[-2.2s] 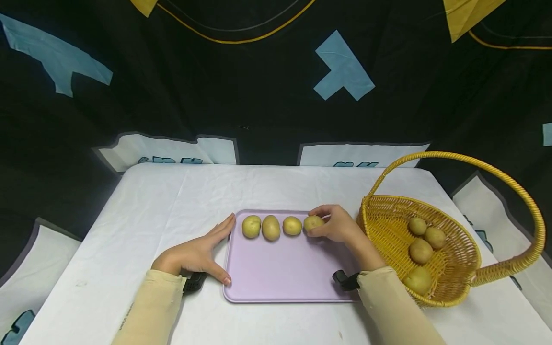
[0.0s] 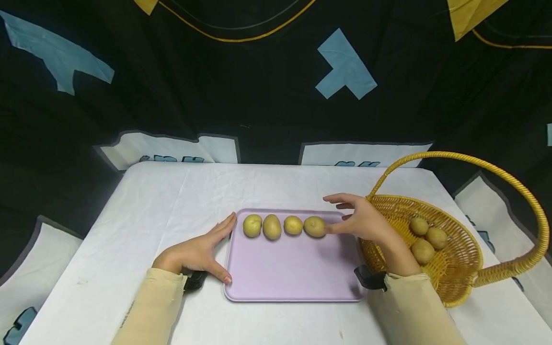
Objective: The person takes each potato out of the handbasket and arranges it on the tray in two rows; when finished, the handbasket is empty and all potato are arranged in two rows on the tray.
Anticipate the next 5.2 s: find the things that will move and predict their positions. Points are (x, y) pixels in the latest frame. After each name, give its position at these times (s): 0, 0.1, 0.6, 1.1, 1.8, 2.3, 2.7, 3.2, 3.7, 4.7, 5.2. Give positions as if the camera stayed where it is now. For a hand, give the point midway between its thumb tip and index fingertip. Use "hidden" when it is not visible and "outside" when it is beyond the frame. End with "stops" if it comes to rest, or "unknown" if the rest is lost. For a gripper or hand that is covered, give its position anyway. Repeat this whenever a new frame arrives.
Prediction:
brownish oval potato: (423, 252) (423, 252) (423, 252) (423, 252) (423, 252) (421, 252) (413, 251) (412, 248) (409, 238) (390, 229) (369, 229)
right hand: (316, 214) (319, 216) (354, 216) (383, 227) (400, 238) (404, 246) (402, 250) (400, 248) (396, 238) (374, 228) (355, 229)

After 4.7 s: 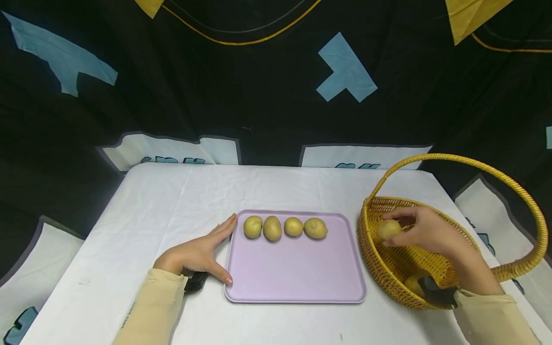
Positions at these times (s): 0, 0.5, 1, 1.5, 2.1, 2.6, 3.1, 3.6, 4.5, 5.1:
brownish oval potato: (390, 230) (369, 231) (332, 238) (300, 244) (272, 254) (258, 260) (252, 262) stops
right hand: (375, 230) (355, 231) (321, 239) (289, 247) (262, 256) (249, 262) (243, 264) (240, 265) (242, 265) (268, 255)

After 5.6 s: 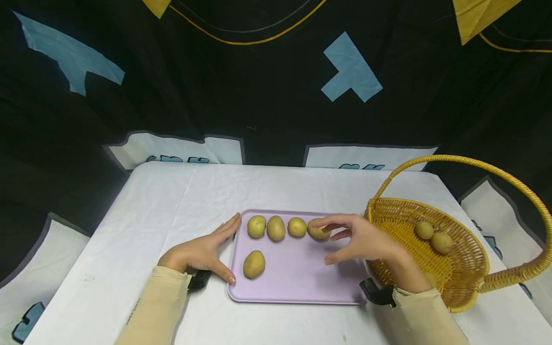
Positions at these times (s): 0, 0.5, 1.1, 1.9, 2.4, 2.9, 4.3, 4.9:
small round potato: (423, 230) hidden hidden (423, 230) (418, 229) (407, 230) (396, 221) (343, 231)
right hand: (311, 242) (351, 231) (386, 218) (409, 219) (405, 229) (394, 230) (383, 220) (332, 231)

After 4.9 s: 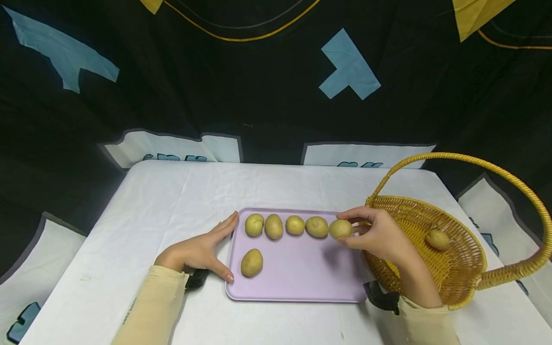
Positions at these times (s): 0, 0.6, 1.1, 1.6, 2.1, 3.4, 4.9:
small round potato: (341, 229) (297, 243) (282, 255) (276, 261) stops
right hand: (330, 229) (286, 243) (273, 256) (268, 261) (268, 263) (268, 264) (311, 246)

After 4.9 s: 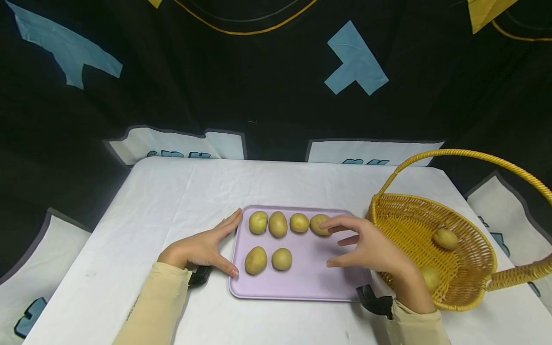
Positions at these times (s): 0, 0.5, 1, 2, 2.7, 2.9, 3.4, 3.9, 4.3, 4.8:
long yellow potato: (428, 279) (428, 279) (428, 279) (422, 280) (415, 267) (412, 256) (391, 237) (354, 238) (325, 242) (308, 247)
right hand: (316, 245) (375, 243) (402, 264) (414, 281) (407, 268) (399, 258) (376, 238) (340, 240) (312, 243) (295, 247)

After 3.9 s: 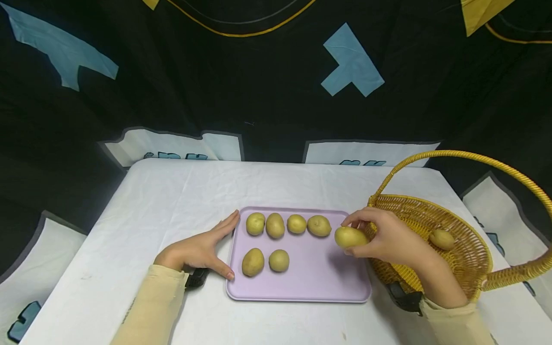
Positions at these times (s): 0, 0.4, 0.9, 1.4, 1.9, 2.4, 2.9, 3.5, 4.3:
long yellow potato: (351, 239) (322, 243) (306, 248) (302, 253) (302, 256) stops
right hand: (337, 241) (309, 245) (293, 248) (290, 252) (291, 252) (293, 253) (298, 257) stops

